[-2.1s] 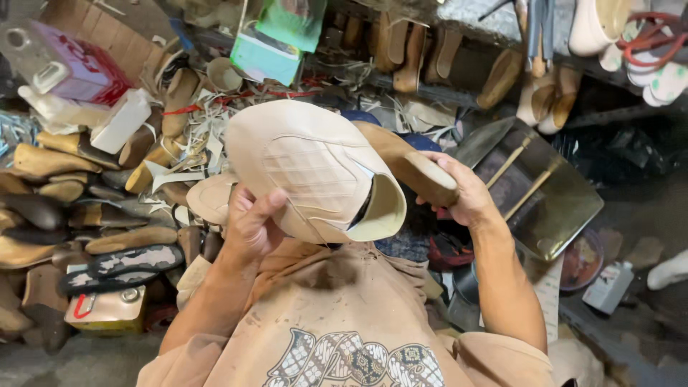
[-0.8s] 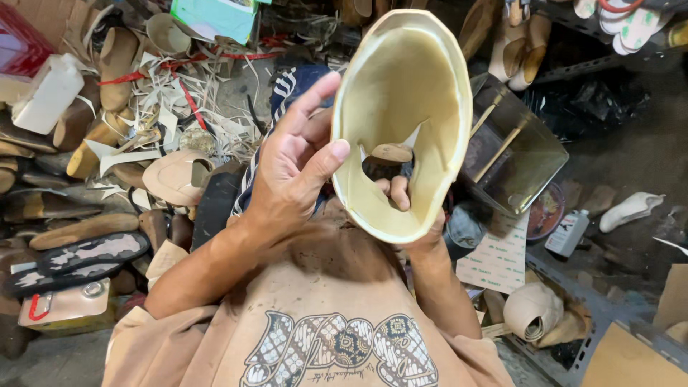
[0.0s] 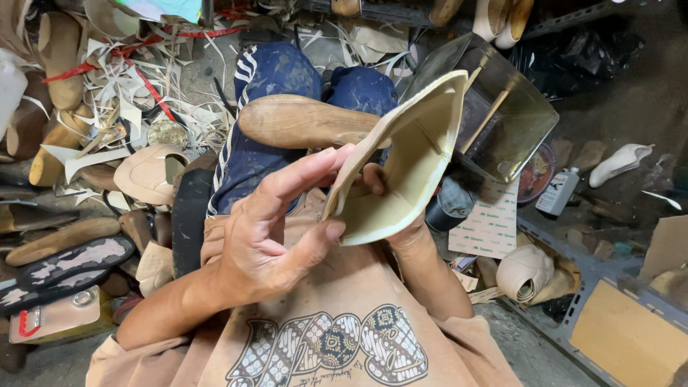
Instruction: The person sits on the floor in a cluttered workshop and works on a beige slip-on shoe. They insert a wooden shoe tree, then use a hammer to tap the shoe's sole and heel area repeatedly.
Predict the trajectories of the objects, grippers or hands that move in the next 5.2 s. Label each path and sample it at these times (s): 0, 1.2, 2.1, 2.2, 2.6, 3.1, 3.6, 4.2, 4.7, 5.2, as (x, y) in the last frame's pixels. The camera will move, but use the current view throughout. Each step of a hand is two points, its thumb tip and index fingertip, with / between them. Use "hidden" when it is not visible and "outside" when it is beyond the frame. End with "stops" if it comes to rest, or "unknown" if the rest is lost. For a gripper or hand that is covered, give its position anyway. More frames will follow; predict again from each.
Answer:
beige slip-on shoe upper: (398, 161) (325, 182) (332, 118) (318, 118) (306, 120) (295, 118) (304, 118) (307, 115) (310, 117) (303, 116)
wooden shoe last: (306, 123) (306, 123) (306, 123) (306, 123) (306, 123) (290, 131) (301, 136) (363, 118) (356, 118) (337, 120)
left hand: (339, 234)/(329, 161) (276, 251)/(257, 182) (249, 104)/(259, 97) (253, 114)/(250, 112) (228, 131)/(228, 127) (225, 121)/(227, 113) (232, 113)/(230, 123) (229, 115)/(228, 122) (229, 114)/(231, 121) (234, 121)/(233, 116)
right hand: (440, 192)/(382, 200) (379, 215)/(367, 214) (410, 169)/(418, 164) (395, 159)/(401, 156) (366, 151)/(375, 115) (357, 149)/(365, 117) (366, 150)/(377, 119) (397, 138)/(380, 119) (376, 152)/(386, 121) (372, 148)/(384, 124)

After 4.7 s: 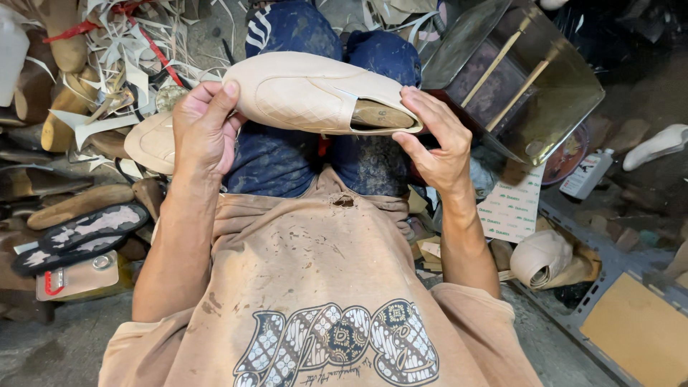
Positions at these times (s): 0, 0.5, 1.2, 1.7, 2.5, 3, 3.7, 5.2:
beige slip-on shoe upper: (320, 95) (313, 94) (315, 95) (316, 95) (318, 94) (320, 97) (436, 153) (221, 107)
wooden shoe last: (371, 113) (355, 114) (358, 115) (352, 122) (340, 125) (324, 138) (416, 200) (239, 295)
left hand: (233, 89)/(236, 96) (238, 98)/(238, 91) (233, 92)/(230, 103) (236, 90)/(232, 101) (243, 85)/(243, 98) (248, 93)/(247, 106) (411, 203)/(407, 78) (137, 162)/(132, 65)
right hand: (391, 137)/(405, 103) (387, 132)/(403, 107) (417, 127)/(407, 111) (411, 150)/(421, 93) (397, 132)/(407, 105) (388, 148)/(424, 102) (420, 166)/(461, 96) (345, 180)/(348, 107)

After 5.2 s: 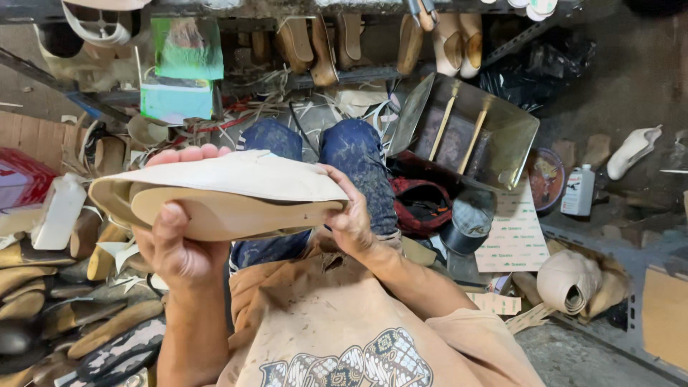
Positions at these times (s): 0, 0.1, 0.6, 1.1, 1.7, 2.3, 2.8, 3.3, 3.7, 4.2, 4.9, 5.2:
beige slip-on shoe upper: (226, 183) (208, 178) (219, 148) (248, 159) (276, 205) (282, 207) (263, 191) (266, 176) (255, 161) (244, 154) (249, 157) (243, 169)
wooden shoe last: (231, 212) (219, 211) (225, 163) (255, 168) (239, 183) (247, 180) (261, 196) (276, 213) (254, 191) (240, 182) (232, 179) (228, 178)
metal lasting pincers: (419, 11) (419, 11) outside (372, 157) (357, 267) (373, 272) (330, 238) (315, 223) (296, 201) (270, 189) (289, 191) (311, 208)
left hand: (177, 213)/(173, 163) (177, 218)/(164, 167) (231, 160)/(219, 130) (282, 175)/(264, 137) (316, 237)/(326, 203) (319, 231)/(341, 212) (297, 222)/(301, 174) (296, 205)/(285, 160) (279, 181)/(271, 143) (268, 176)/(246, 130) (264, 182)/(253, 136) (255, 201)/(262, 149)
right hand: (326, 222)/(320, 173) (310, 221)/(306, 152) outside (379, 178)/(363, 160) (383, 296)/(360, 283) (393, 295)/(393, 300) (356, 259)/(355, 270) (345, 249)/(338, 237) (331, 230)/(327, 201) (305, 208)/(300, 191) (311, 209)/(317, 210) (325, 224)/(332, 222)

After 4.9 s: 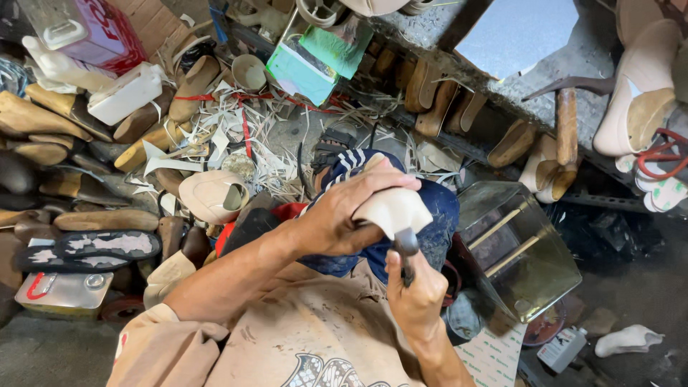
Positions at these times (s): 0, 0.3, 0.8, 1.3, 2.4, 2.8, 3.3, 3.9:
beige slip-on shoe upper: (390, 202) (388, 216) (380, 189) (377, 184) (381, 199) (365, 248) (366, 255) (385, 241)
wooden shoe last: (364, 212) (363, 209) (360, 205) (357, 197) hidden hidden (367, 213) (380, 247)
metal lasting pincers: (406, 253) (412, 280) (405, 231) (407, 223) (402, 233) (416, 295) (413, 316) (431, 266)
left hand: (384, 227)/(411, 191) (384, 252)/(414, 209) (383, 224)/(402, 179) (381, 219)/(399, 169) (390, 215)/(404, 193) (387, 306)/(400, 272) (378, 329)/(387, 301) (412, 219)/(422, 204)
right hand: (394, 265)/(394, 264) (396, 284)/(398, 281) (392, 259)/(392, 239) (390, 259)/(397, 238) (383, 264)/(368, 250) (413, 318)/(407, 315) (405, 320)/(402, 300) (427, 292)/(440, 264)

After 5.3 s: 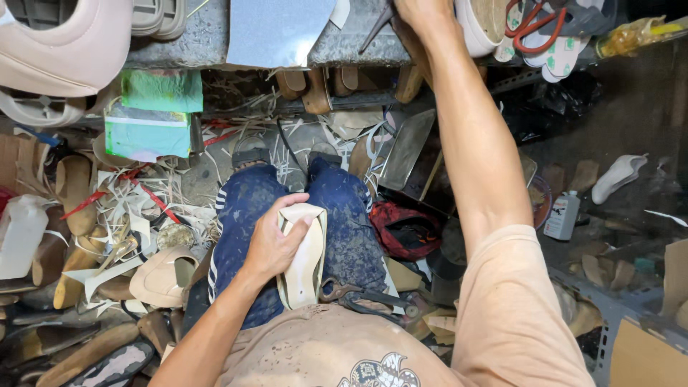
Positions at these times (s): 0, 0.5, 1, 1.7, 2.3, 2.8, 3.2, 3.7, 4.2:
wooden-handled cobbler's hammer: (404, 32) (404, 32) (404, 32) (404, 32) (404, 32) (426, 101) (350, 273) (324, 261) (335, 240)

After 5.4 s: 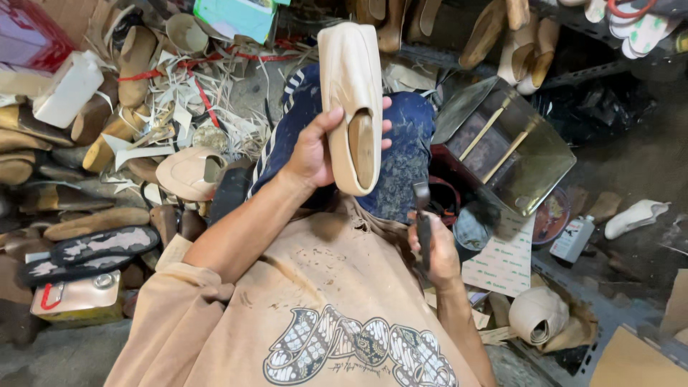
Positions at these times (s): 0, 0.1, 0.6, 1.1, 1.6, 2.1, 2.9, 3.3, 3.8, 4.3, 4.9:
beige slip-on shoe upper: (350, 105) (347, 98) (349, 105) (369, 116) (368, 127) (355, 137) (400, 165) (386, 105) (364, 129) (359, 134) (361, 148)
wooden shoe last: (362, 140) (359, 130) (357, 145) (368, 178) (368, 145) (341, 163) hidden hidden (365, 143) (352, 130) (334, 130)
metal lasting pincers: (423, 220) (422, 216) (457, 219) (488, 227) (442, 203) (410, 210) (443, 247) (406, 167) (424, 196) (414, 181) (415, 208)
left hand: (341, 117)/(373, 100) (336, 104)/(371, 91) (319, 98)/(373, 95) (385, 152)/(387, 112) (331, 167)/(319, 92) (374, 181)/(352, 103) (402, 207)/(428, 152) (402, 144)/(395, 65) (330, 163)/(319, 125) (383, 170)/(397, 118) (385, 154)/(401, 135)
right hand: (432, 222)/(408, 222) (444, 229)/(403, 218) (458, 240)/(427, 221) (478, 245)/(453, 216) (431, 220)/(419, 213) (406, 236)/(396, 213) (439, 280)/(432, 262) (400, 186)/(393, 174) (411, 219)/(403, 230) (411, 212)/(406, 202) (418, 238)/(409, 224)

